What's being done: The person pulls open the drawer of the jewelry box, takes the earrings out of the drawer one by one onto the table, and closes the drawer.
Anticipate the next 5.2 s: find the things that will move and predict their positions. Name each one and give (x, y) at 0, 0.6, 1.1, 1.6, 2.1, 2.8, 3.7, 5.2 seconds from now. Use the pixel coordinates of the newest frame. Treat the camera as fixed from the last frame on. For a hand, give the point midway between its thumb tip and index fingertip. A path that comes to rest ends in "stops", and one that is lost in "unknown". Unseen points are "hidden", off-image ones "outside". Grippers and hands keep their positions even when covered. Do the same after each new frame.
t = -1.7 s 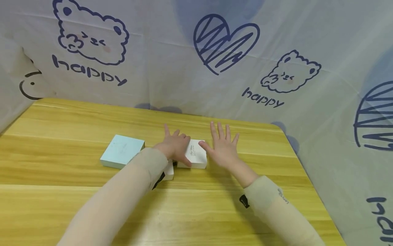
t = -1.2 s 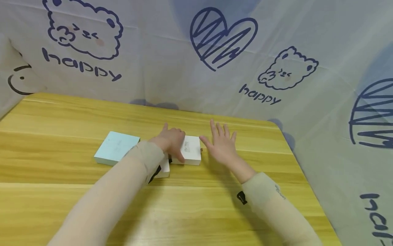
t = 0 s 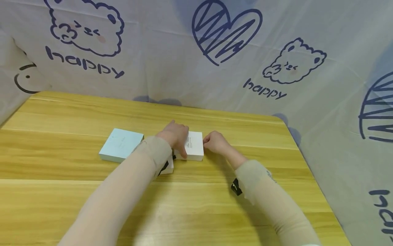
left hand: (186, 144) (186, 144) (186, 144) (186, 144) (186, 143) (186, 143) (194, 141) (193, 145)
right hand: (202, 144) (207, 146) (210, 145) (211, 145) (212, 146) (216, 148) (218, 146) (204, 141)

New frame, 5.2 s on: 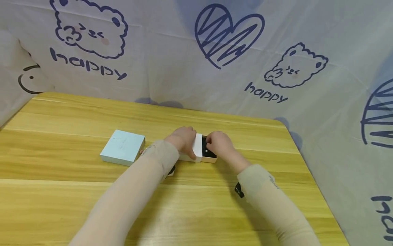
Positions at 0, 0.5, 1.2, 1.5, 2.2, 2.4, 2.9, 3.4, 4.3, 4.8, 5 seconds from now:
pearl stud earring: (207, 143) (221, 134) (233, 141) stops
right hand: (205, 143) (219, 134) (230, 139) (233, 141) (232, 141) (232, 141) (233, 139) (220, 135) (203, 150) stops

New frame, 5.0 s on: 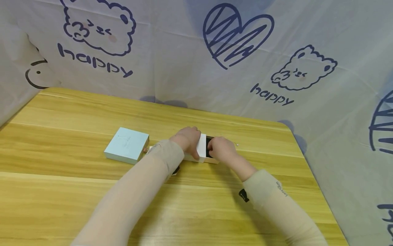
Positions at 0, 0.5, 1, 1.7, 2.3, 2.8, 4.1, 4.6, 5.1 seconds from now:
pearl stud earring: (209, 150) (209, 150) (224, 138) (241, 141) (242, 145) (241, 145) hidden hidden hidden
left hand: (197, 147) (197, 147) (197, 146) (197, 147) (197, 147) (197, 146) (198, 145) (193, 146) (188, 148)
right hand: (207, 151) (208, 152) (222, 137) (239, 140) (239, 144) (238, 144) (214, 146) stops

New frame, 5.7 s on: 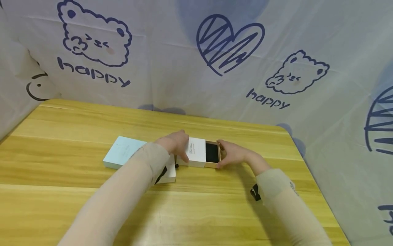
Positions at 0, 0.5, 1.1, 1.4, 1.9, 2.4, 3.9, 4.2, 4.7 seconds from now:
white jewelry box with peach drawer: (198, 152) (197, 152) (196, 152) (195, 152) (194, 152) (193, 151) (194, 137) stops
left hand: (187, 152) (187, 150) (187, 151) (187, 150) (188, 150) (187, 150) (186, 144) (182, 151) (170, 166)
right hand: (214, 151) (211, 150) (208, 150) (206, 150) (202, 150) (200, 149) (201, 140) (200, 139) (203, 143)

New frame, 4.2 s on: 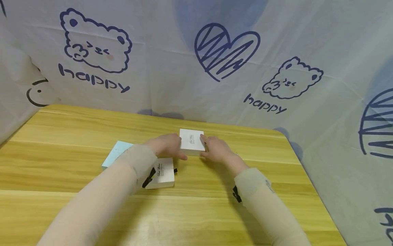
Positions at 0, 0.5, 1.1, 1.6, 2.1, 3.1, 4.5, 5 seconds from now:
white jewelry box with black pull tab: (161, 172) (162, 174) (172, 169) (176, 168) (178, 167) (180, 167) stops
left hand: (181, 155) (169, 170) (179, 165) (181, 165) stops
right hand: (199, 143) (202, 147) (202, 149) (200, 154) (193, 162) (193, 163) (200, 164) (202, 165)

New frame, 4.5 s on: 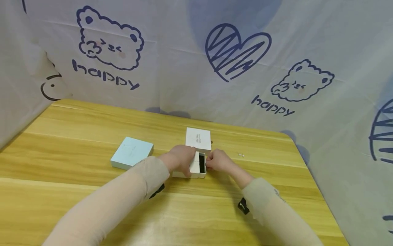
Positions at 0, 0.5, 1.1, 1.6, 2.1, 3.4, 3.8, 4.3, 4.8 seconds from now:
silver star earring: hidden (202, 161) (202, 161) (202, 161) (202, 161) (205, 161) (205, 161) (205, 160) (217, 152)
left hand: (190, 164) (190, 164) (190, 164) (190, 164) (195, 164) (200, 162) stops
right hand: (206, 163) (208, 164) (211, 164) (211, 164) (211, 165) (203, 160) (204, 159) (204, 159) (214, 151)

